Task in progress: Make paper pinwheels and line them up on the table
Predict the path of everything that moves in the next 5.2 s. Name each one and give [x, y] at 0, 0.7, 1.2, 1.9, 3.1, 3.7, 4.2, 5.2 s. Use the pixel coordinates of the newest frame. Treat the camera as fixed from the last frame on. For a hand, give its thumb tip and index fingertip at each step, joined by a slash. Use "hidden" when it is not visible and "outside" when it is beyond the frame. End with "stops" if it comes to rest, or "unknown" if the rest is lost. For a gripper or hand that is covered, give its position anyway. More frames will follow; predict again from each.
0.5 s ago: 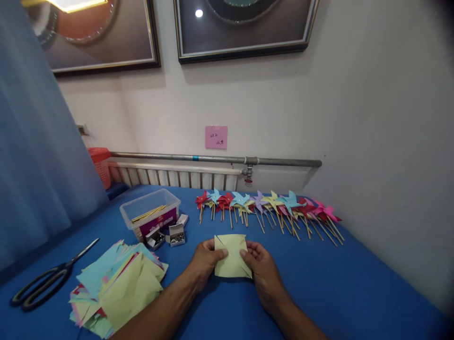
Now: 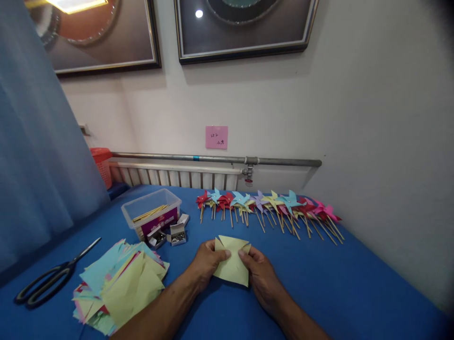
pale yellow pinwheel paper: [233, 260] [232, 260] [233, 261] [235, 260] [241, 262] [238, 259] [236, 263] [236, 266]
left hand: [235, 252]/[234, 248] [234, 255]/[233, 248] [235, 255]/[235, 248] [232, 248]/[226, 250] [227, 256]/[234, 260] [234, 256]/[229, 256] [234, 253]/[226, 257] [236, 260]/[228, 261]
right hand: [238, 249]/[236, 251] [236, 252]/[236, 256] [238, 249]/[233, 246] [236, 251]/[233, 249] [238, 250]/[233, 248] [235, 253]/[234, 249] [233, 256]/[232, 251] [238, 249]/[244, 256]

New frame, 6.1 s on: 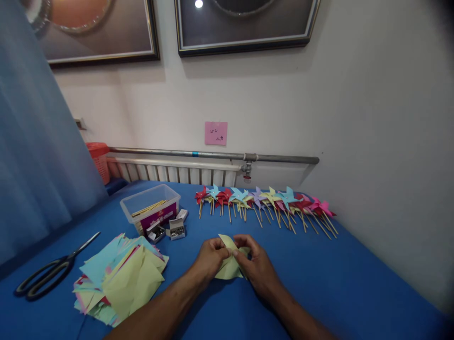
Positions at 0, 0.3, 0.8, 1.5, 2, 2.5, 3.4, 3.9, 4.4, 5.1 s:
pale yellow pinwheel paper: [231, 258] [232, 259] [233, 260] [235, 261] [225, 249] [225, 251] [228, 254] [227, 253] [228, 253] [223, 244]
left hand: [234, 251]/[228, 251] [234, 251]/[228, 252] [234, 249]/[226, 252] [239, 252]/[228, 254] [225, 241]/[217, 241] [226, 243]/[220, 245] [232, 248]/[222, 250] [231, 246]/[223, 248] [230, 246]/[224, 248] [226, 239]/[222, 240]
right hand: [235, 250]/[232, 242] [236, 246]/[230, 244] [236, 247]/[232, 243] [235, 247]/[236, 239] [235, 250]/[231, 243] [237, 252]/[233, 254] [234, 247]/[238, 261] [232, 248]/[233, 257] [233, 248]/[234, 230] [222, 257]/[219, 258]

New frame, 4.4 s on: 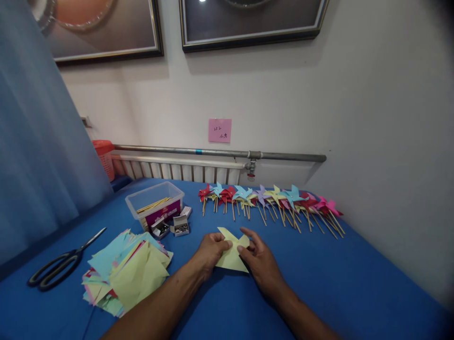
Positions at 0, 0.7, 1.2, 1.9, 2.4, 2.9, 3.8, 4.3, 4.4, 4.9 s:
pale yellow pinwheel paper: [233, 250] [227, 241] [231, 239] [233, 241] [235, 243] [238, 244] [244, 242] [241, 248] stops
left hand: [235, 243]/[229, 245] [230, 236]/[226, 237] [233, 238]/[228, 239] [237, 243]/[232, 243] [237, 242]/[232, 244] [240, 244]/[233, 246] [183, 226]/[184, 226] stops
right hand: [237, 245]/[238, 228] [227, 254]/[223, 255] [235, 244]/[234, 252] [235, 246]/[238, 256] [233, 242]/[231, 236] [236, 243]/[234, 241] [245, 239]/[243, 238] [240, 245]/[236, 242] stops

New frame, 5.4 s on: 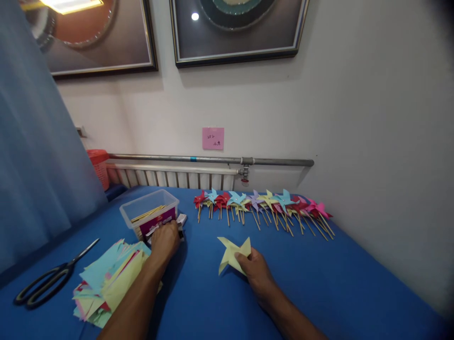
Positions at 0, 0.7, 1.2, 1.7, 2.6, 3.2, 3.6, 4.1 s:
left hand: [172, 229]/[174, 230] [200, 242]/[201, 245] [208, 256]/[212, 261] [206, 249]/[208, 253] [227, 252]/[230, 256] [226, 250]/[229, 253] [225, 249]/[229, 252] [228, 248]/[225, 244]

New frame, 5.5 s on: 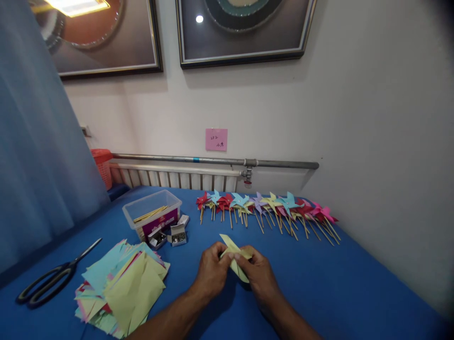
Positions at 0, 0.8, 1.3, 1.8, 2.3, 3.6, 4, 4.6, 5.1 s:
pale yellow pinwheel paper: [236, 255] [237, 257] [236, 258] [236, 257] [234, 257] [233, 259] [241, 255] [240, 249] [244, 246]
thin wooden stick: hidden hidden hidden hidden hidden hidden [215, 232] [227, 249] [228, 253]
left hand: [231, 252]/[229, 259] [234, 252]/[228, 257] [235, 255]/[227, 256] [236, 255]/[226, 258] [230, 247]/[224, 249] [154, 203]/[154, 207] [207, 234]/[209, 239] [218, 255]/[225, 257] [223, 254]/[227, 261]
right hand: [234, 252]/[236, 256] [234, 252]/[237, 252] [233, 254]/[234, 250] [232, 254]/[235, 251] [233, 253]/[235, 250] [234, 257]/[235, 253] [242, 252]/[242, 249] [238, 246]/[242, 244] [243, 244]/[246, 242]

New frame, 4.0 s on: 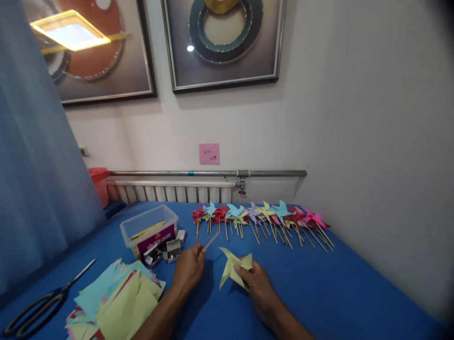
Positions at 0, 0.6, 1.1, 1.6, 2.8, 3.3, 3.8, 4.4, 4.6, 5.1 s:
pale yellow pinwheel paper: [234, 266] [233, 260] [237, 257] stops
thin wooden stick: [209, 244] [221, 260] [222, 265] [222, 267] stops
left hand: [201, 246]/[203, 252] [213, 267]/[219, 269] [217, 266]/[221, 273] [219, 268]/[222, 277] [217, 271]/[221, 278] stops

